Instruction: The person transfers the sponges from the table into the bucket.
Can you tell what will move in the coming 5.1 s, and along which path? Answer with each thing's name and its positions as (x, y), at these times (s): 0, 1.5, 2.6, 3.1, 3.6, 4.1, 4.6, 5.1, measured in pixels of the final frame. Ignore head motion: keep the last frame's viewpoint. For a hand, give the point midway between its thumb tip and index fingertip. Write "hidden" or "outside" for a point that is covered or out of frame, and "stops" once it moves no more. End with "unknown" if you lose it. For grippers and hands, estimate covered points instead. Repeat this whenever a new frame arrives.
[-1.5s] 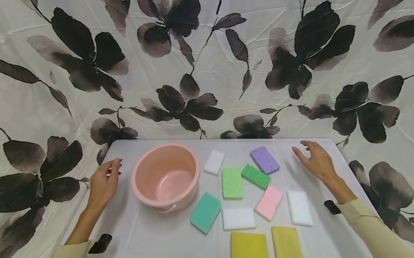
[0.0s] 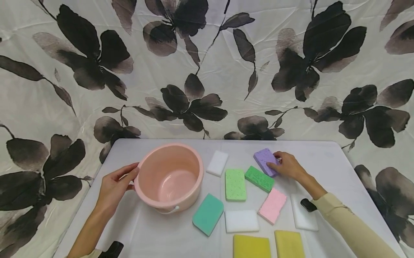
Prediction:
purple sponge: (267, 162) (261, 153) (233, 146) (212, 148) (196, 156) (183, 166) (175, 175) (172, 186)
right hand: (263, 159) (261, 147) (233, 140) (212, 140) (196, 148) (184, 157) (173, 166) (168, 177)

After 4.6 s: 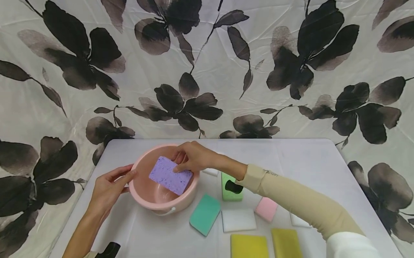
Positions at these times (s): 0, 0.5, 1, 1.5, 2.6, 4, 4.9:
purple sponge: (171, 176) (168, 187) (168, 191) stops
right hand: (169, 166) (164, 178) (162, 184) (164, 184) (174, 165) (223, 159) (240, 165)

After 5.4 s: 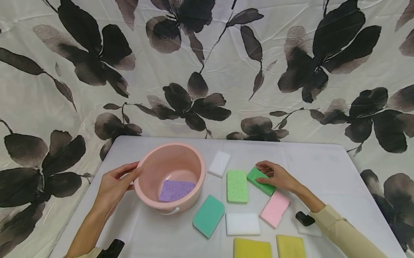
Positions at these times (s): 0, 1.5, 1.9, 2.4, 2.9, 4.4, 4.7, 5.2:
dark green sponge: (261, 181) (265, 176) (260, 172) (250, 166) (233, 160) (175, 181) (174, 187) (175, 191)
right hand: (249, 172) (253, 163) (249, 159) (241, 152) (224, 146) (163, 168) (162, 176) (161, 184)

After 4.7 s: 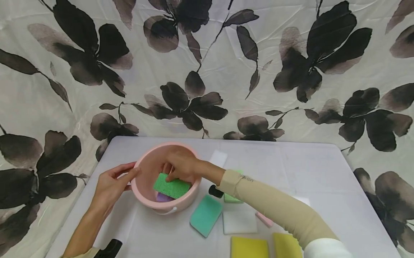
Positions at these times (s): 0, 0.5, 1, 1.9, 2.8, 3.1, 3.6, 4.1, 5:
right hand: (159, 176) (159, 183) (161, 181) (173, 160) (201, 149) (208, 147) (216, 149) (219, 153) (216, 154)

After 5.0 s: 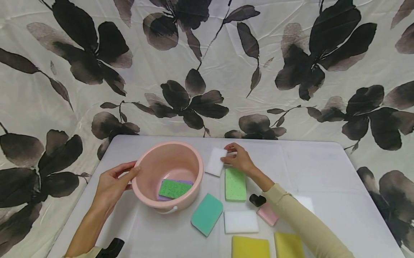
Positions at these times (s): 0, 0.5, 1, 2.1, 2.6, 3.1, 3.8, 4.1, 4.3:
white sponge: (216, 161) (218, 157) (220, 153) (201, 149) (185, 153) (179, 158) (179, 166) (179, 169) (179, 171)
right hand: (217, 153) (218, 146) (219, 142) (197, 134) (179, 139) (172, 145) (166, 156) (166, 160) (165, 163)

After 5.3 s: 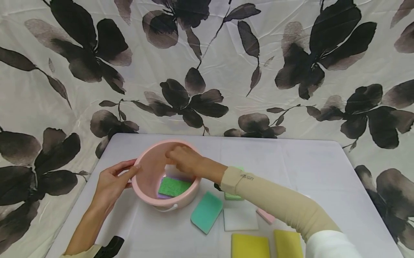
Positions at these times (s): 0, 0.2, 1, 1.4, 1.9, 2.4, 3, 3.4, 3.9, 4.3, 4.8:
light green sponge: (234, 196) (234, 196) (234, 196) (234, 196) (234, 196) (234, 196) (234, 196) (234, 196) (240, 183) (241, 186) (244, 182)
right hand: (168, 160) (167, 161) (175, 153) (187, 150) (202, 151) (214, 155) (226, 162) (233, 168) (235, 172) (234, 171) (233, 162)

